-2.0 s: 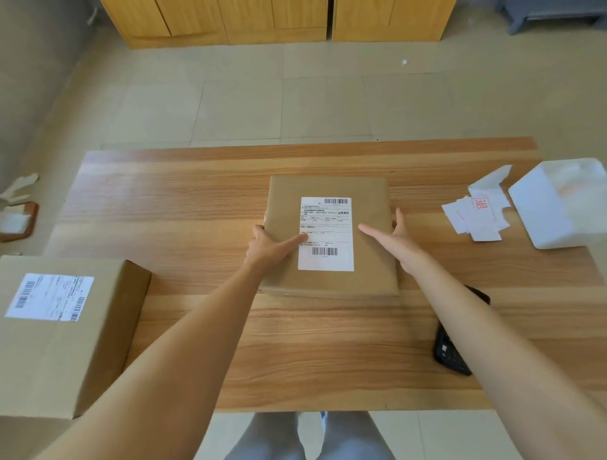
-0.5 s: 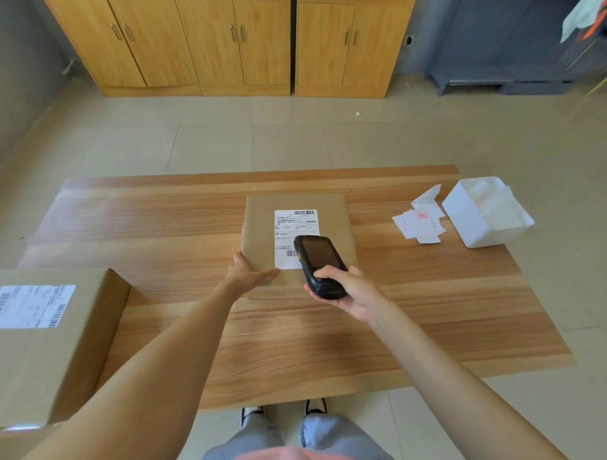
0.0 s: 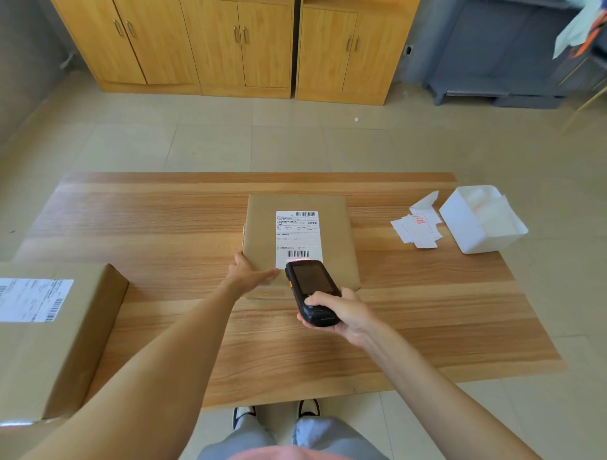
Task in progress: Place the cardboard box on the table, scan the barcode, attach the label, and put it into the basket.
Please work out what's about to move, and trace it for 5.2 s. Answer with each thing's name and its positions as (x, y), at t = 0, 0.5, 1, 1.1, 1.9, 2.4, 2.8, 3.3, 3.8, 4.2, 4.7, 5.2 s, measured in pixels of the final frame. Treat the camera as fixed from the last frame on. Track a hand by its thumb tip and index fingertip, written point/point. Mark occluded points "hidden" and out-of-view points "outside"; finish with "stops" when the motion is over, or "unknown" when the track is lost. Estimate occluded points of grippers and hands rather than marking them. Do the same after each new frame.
black handheld barcode scanner: (313, 292) (318, 282) (398, 276) (399, 285) (396, 302) stops
left hand: (279, 272)/(245, 257) (278, 272)/(243, 255) (279, 271)/(242, 252) (278, 271)/(241, 252) (280, 272)/(242, 254) (280, 232)/(260, 209) (300, 197)/(284, 184) (363, 199)/(344, 187) (405, 221)/(383, 211) (397, 229)/(379, 220) (393, 232)/(374, 224) (388, 234)/(370, 226)
right hand: (301, 306)/(312, 293) (306, 294)/(317, 284) (383, 284)/(399, 277) (383, 292)/(403, 284) (384, 323)/(407, 311) (377, 265)/(396, 258) (368, 212)/(383, 205) (428, 213)/(438, 206) (441, 227)/(441, 217) (432, 226)/(434, 217) (425, 223)/(426, 218) (427, 219)/(425, 216)

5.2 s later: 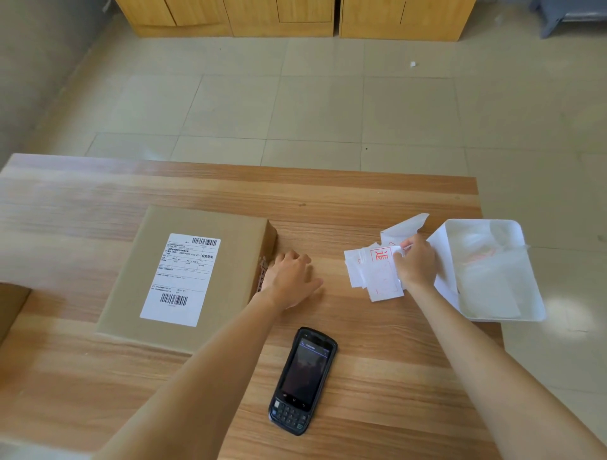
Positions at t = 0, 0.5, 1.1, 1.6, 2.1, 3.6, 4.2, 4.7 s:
white label with red characters: (381, 256) (376, 261) (405, 244) (392, 246) (353, 240) (347, 246) (333, 252) (350, 256)
left hand: (322, 277)/(308, 257) (317, 278)/(303, 257) (344, 264)/(333, 235) (381, 237)/(380, 207) (327, 224)/(341, 214) (317, 223)/(321, 216) (320, 224)/(315, 222) (335, 233)/(322, 236)
right hand: (402, 252)/(404, 246) (394, 259)/(390, 257) (422, 227)/(417, 218) (414, 215)/(412, 206) (349, 240)/(363, 198) (348, 227)/(336, 213) (342, 242)/(330, 231) (353, 231)/(335, 227)

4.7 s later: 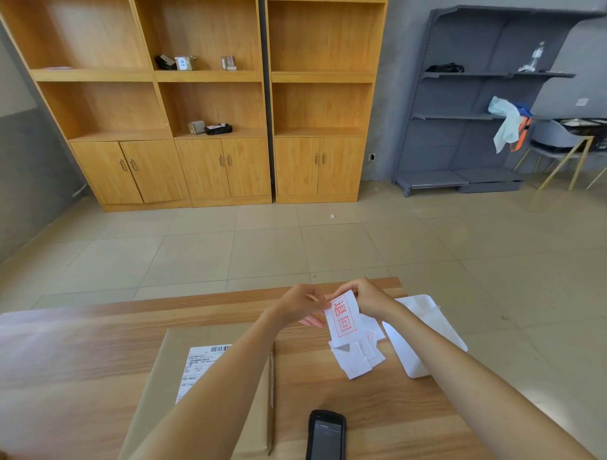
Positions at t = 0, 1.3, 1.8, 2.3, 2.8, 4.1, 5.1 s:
white label with red characters: (342, 317) (329, 305) (326, 301) (318, 292) (313, 289) (310, 292) (279, 315)
white label backing paper: hidden (340, 336) (343, 332) (344, 321) (347, 319) (377, 346) (362, 347)
left hand: (331, 303)/(324, 305) (326, 292)/(313, 298) (311, 292)/(303, 296) (299, 286)/(293, 291) (293, 284)/(288, 289) (291, 294)/(289, 297) (261, 322)/(254, 328)
right hand: (340, 302)/(328, 302) (332, 294)/(328, 302) (338, 302)/(339, 303) (342, 296)/(346, 298) (348, 295)/(351, 298) (376, 329)/(376, 330) (290, 320)/(290, 320)

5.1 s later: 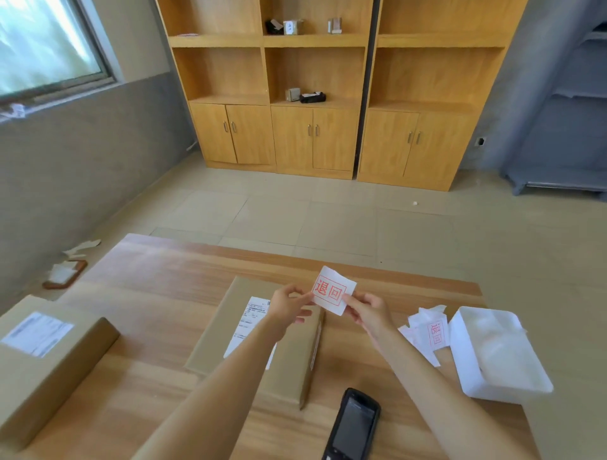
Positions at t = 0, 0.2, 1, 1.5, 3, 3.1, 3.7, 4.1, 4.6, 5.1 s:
cardboard box with shipping label: (258, 337) (258, 337) (258, 337) (258, 337) (258, 337) (258, 337) (258, 337) (258, 334) (257, 333) (251, 306)
white label with red characters: (332, 290) (296, 306) (188, 362) (202, 361) (221, 358) (221, 358) (203, 342) stops
left hand: (314, 292)/(307, 296) (297, 299)/(291, 303) (261, 367)/(247, 372) (265, 373)/(255, 379) (266, 417)/(270, 364) (266, 417)/(268, 367) (259, 373)/(249, 341) (235, 333)/(211, 323) (228, 327)/(224, 328) (221, 305)/(213, 307)
right hand: (343, 298)/(343, 298) (329, 305)/(329, 305) (299, 368)/(301, 363) (302, 372)/(300, 368) (264, 396)/(286, 371) (263, 394)/(288, 375) (277, 375)/(313, 352) (286, 354)/(309, 354) (281, 351)/(299, 353) (282, 315)/(299, 315)

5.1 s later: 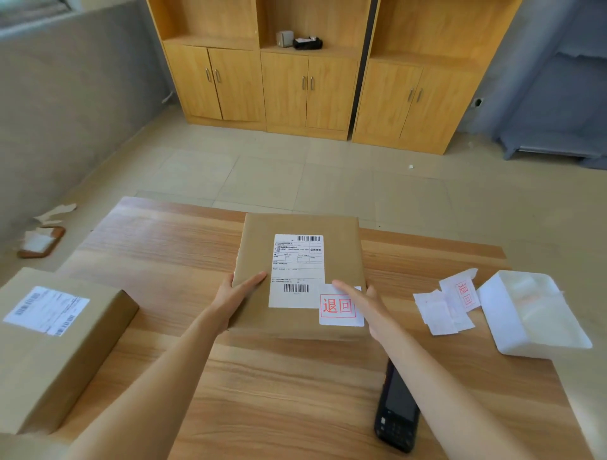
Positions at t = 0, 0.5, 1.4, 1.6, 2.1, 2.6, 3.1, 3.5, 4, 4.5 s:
cardboard box with shipping label: (299, 274) (247, 271) outside outside outside outside outside outside outside outside
left hand: (266, 274)/(250, 276) (197, 286)/(175, 296) outside outside outside outside outside outside outside outside
right hand: (333, 283)/(347, 282) (292, 262)/(304, 249) outside outside outside outside outside outside outside outside

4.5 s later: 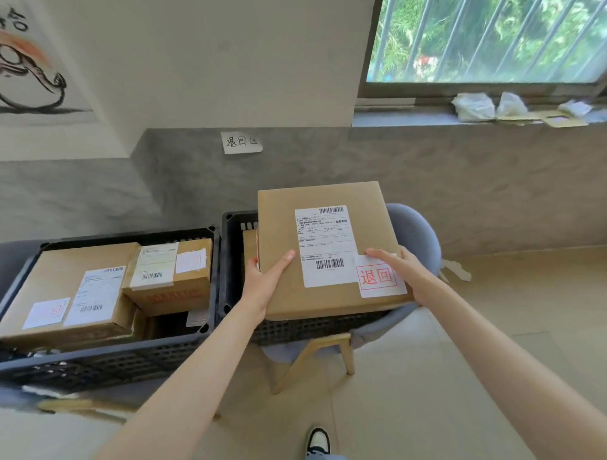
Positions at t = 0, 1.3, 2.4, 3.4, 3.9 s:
cardboard box with shipping label: (329, 249) (340, 245) stops
left hand: (292, 252)/(266, 252) (318, 248)/(299, 252) (319, 240)/(296, 246) (316, 241)/(297, 247) (318, 243)/(301, 250)
right hand: (363, 252)/(375, 250) (364, 251)/(371, 251) (361, 247)/(367, 249) (362, 241)/(367, 240) (363, 244)/(372, 241)

